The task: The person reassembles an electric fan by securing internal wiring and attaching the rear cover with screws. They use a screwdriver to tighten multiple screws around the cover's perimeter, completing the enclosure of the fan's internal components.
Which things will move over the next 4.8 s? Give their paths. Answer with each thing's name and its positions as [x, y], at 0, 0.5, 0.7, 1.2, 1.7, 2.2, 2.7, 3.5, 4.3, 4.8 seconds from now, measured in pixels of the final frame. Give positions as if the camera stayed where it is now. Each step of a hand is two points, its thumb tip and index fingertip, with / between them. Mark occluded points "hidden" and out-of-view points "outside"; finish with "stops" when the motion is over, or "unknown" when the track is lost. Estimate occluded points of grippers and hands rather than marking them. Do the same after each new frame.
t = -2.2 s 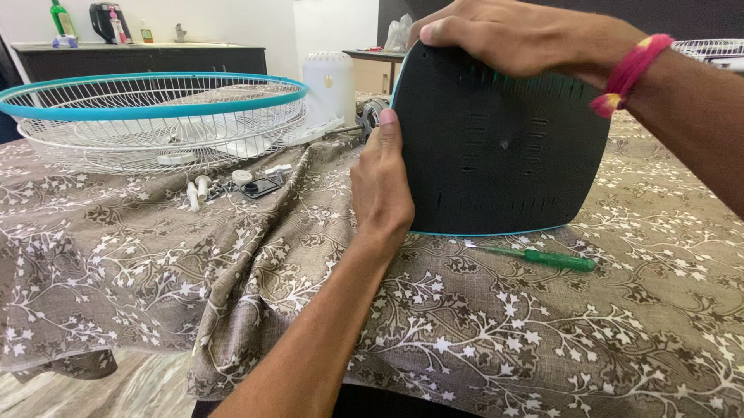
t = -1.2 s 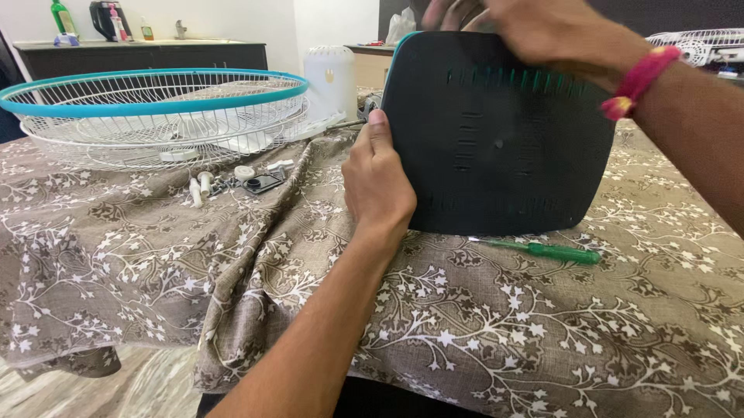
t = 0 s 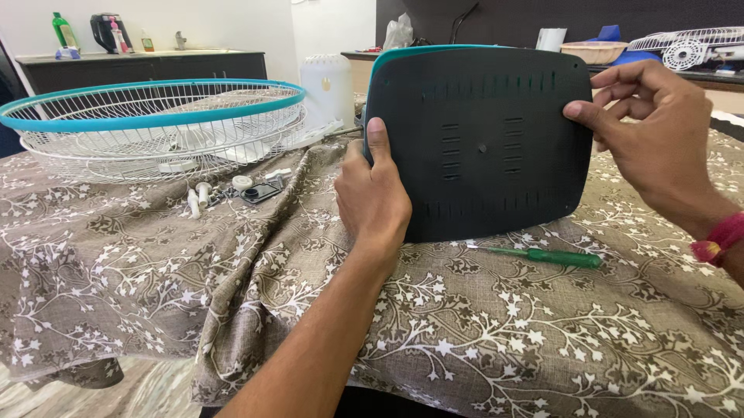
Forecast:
black vented fan cover: [480, 145] [483, 146] [487, 143] [486, 141] [485, 142] [485, 142] [487, 144] [484, 128] [474, 130] [478, 129]
teal fan body with motor: [381, 60] [385, 60] [384, 64] [388, 59] [383, 73] [382, 73] [383, 92] [384, 119] [371, 123] [373, 122]
left hand: [373, 121]/[380, 153] [382, 119]/[373, 137] [396, 116]/[356, 92] [398, 110]/[370, 73] [401, 105]/[375, 77] [399, 101]/[383, 119] [453, 124]/[392, 129] [445, 173]/[410, 151] [408, 167]/[397, 159] [421, 187]/[397, 176]
right hand: [575, 108]/[598, 91] [582, 102]/[589, 100] [584, 101]/[589, 103] [588, 103]/[589, 107] [585, 96]/[586, 105] [588, 91]/[559, 136] [590, 90]/[551, 123] [552, 145]/[547, 129] [528, 191]/[533, 157] [527, 190]/[535, 158]

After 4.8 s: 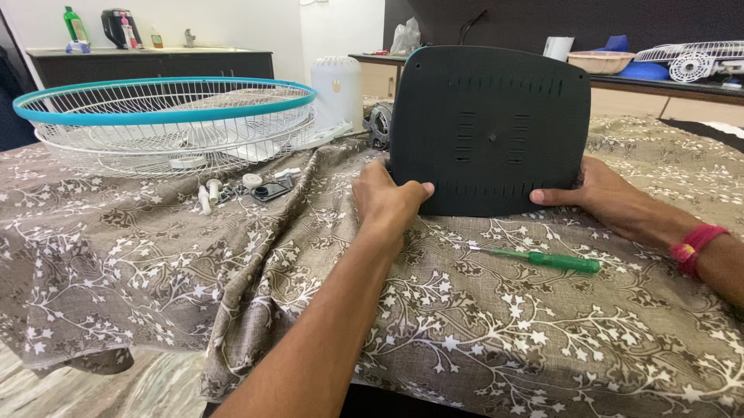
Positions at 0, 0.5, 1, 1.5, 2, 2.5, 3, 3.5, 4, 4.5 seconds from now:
black vented fan cover: [491, 134] [493, 136] [492, 128] [481, 124] [487, 117] [487, 117] [487, 117] [487, 117] [487, 117] [490, 131]
teal fan body with motor: [382, 123] [383, 120] [396, 89] [377, 116] [380, 116] [380, 116] [380, 116] [380, 116] [380, 116] [382, 122]
left hand: [429, 190]/[404, 178] [407, 123]/[393, 136] [416, 72]/[405, 95] [318, 116]/[314, 116] [215, 198]/[220, 196] [225, 201]/[223, 206] [288, 157]/[284, 161] [429, 145]/[427, 147] [432, 161]/[430, 157] [404, 179]/[394, 159]
right hand: [534, 197]/[542, 165] [587, 117]/[560, 124] [573, 77]/[549, 83] [587, 113]/[567, 126] [603, 117]/[602, 118] [589, 109]/[609, 106] [528, 126]/[537, 107] [441, 161]/[437, 153] [441, 171]/[440, 166] [423, 205]/[422, 197]

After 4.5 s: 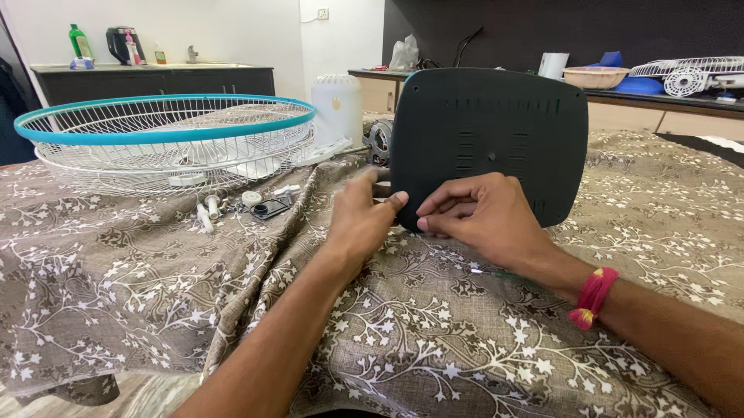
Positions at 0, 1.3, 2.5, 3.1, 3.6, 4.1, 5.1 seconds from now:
black vented fan cover: [491, 152] [520, 152] [526, 155] stops
teal fan body with motor: [382, 139] [425, 145] [428, 148] [430, 147] stops
green screwdriver: [502, 273] [502, 273] [523, 240] [524, 255] [524, 248] stops
left hand: [405, 195]/[395, 175] [447, 205]/[427, 192] [453, 229]/[427, 192] [453, 228]/[428, 201] [457, 228]/[428, 196] [459, 232]/[427, 205] [463, 232]/[432, 199]
right hand: [425, 223]/[423, 214] [456, 225]/[473, 232] [536, 253]/[541, 258] [508, 253]/[514, 246] [496, 239]/[513, 237] [508, 241]/[518, 249] [511, 239]/[526, 247]

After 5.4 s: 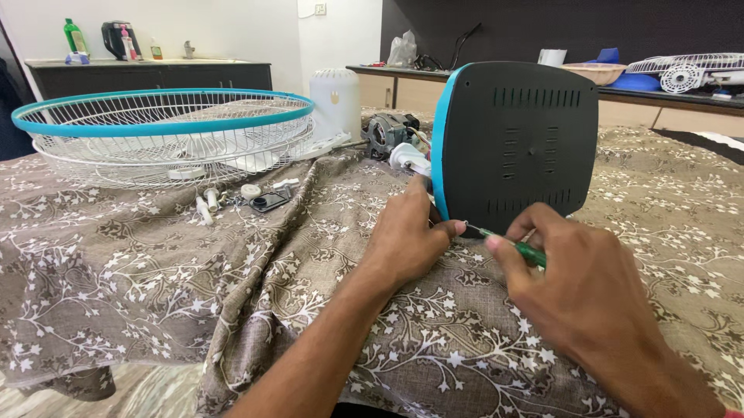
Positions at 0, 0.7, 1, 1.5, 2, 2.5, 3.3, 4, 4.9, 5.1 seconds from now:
green screwdriver: [523, 250] [525, 242] [524, 246] [530, 252] [508, 244] [496, 239] [495, 239] [495, 237] [549, 270] [553, 282]
left hand: [462, 229]/[432, 195] [465, 228]/[434, 195] [470, 229]/[436, 195] [470, 233]/[438, 199] [472, 234]/[442, 204] [473, 233]/[442, 201] [474, 236]/[441, 205] [476, 235]/[447, 198] [469, 233]/[437, 201] [468, 231]/[436, 201]
right hand: [499, 247]/[520, 245] [506, 230]/[527, 246] [503, 246]/[522, 242] [509, 249]/[530, 259] [512, 238]/[521, 264] [511, 239]/[520, 256] [520, 251]/[520, 254] [519, 245]/[508, 249] [509, 248]/[502, 227] [508, 229]/[491, 233]

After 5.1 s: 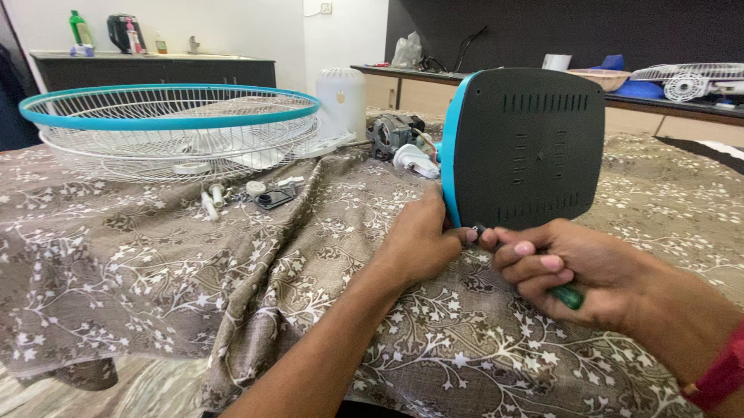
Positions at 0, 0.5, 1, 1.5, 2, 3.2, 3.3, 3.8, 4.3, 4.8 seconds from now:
black vented fan cover: [535, 152] [535, 155] [535, 155] [535, 155] [535, 155] [516, 170] [517, 171] [520, 192] stops
teal fan body with motor: [446, 150] [447, 152] [447, 152] [447, 152] [447, 152] [444, 134] [445, 134] [453, 137] stops
green screwdriver: [556, 287] [528, 215] [506, 226] [508, 229] [551, 190] [529, 77] [528, 74] [502, 90] [499, 96] [498, 99]
left hand: [472, 234]/[441, 204] [386, 196]/[381, 169] [227, 209]/[220, 201] [222, 204]/[216, 206] [301, 163]/[295, 164] [469, 125]/[444, 118] [468, 126]/[447, 114] [479, 136]/[453, 114] [477, 135]/[449, 116] [475, 138]/[450, 120]
right hand: [512, 233]/[495, 237] [507, 217]/[514, 236] [495, 231]/[507, 243] [496, 233]/[507, 244] [521, 195]/[516, 201] [475, 95]/[477, 86] [475, 93]/[479, 84] [474, 82]/[495, 109] [478, 93]/[491, 101] [475, 93]/[488, 109]

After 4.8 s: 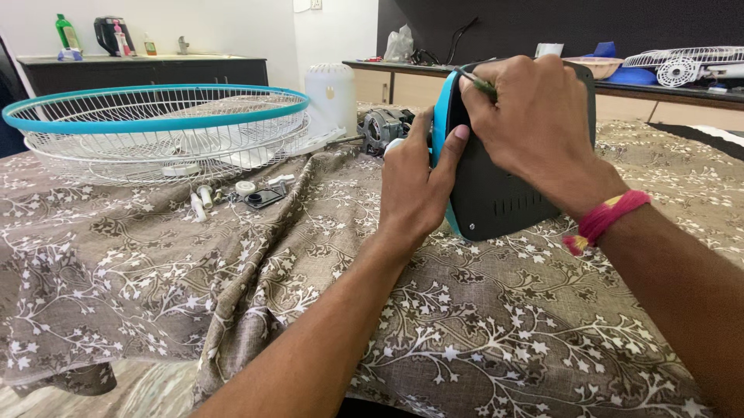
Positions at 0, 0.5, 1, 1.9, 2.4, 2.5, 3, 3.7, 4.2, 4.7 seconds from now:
black vented fan cover: [507, 180] [522, 147] stops
teal fan body with motor: [439, 129] [439, 126] [448, 88] [445, 90] [441, 131] stops
green screwdriver: [486, 86] [555, 134] [557, 102] [566, 88] [557, 75] [563, 74] [560, 78] [560, 77] [551, 69] [543, 77]
left hand: [464, 127]/[439, 110] [465, 131]/[426, 87] [465, 139]/[462, 77] [463, 142]/[463, 77] [461, 146]/[432, 88] [462, 145]/[434, 85] [463, 146]/[436, 80] [470, 139]/[432, 67] [464, 147]/[431, 98] [470, 144]/[428, 95]
right hand: [462, 81]/[477, 97] [541, 160]/[542, 152] [533, 107]/[539, 84] [518, 70]/[539, 65] [538, 67]/[549, 58] [533, 60]/[548, 60] [548, 64]/[567, 70] [546, 76]/[563, 68] [538, 65]/[551, 56] [531, 87]/[557, 72]

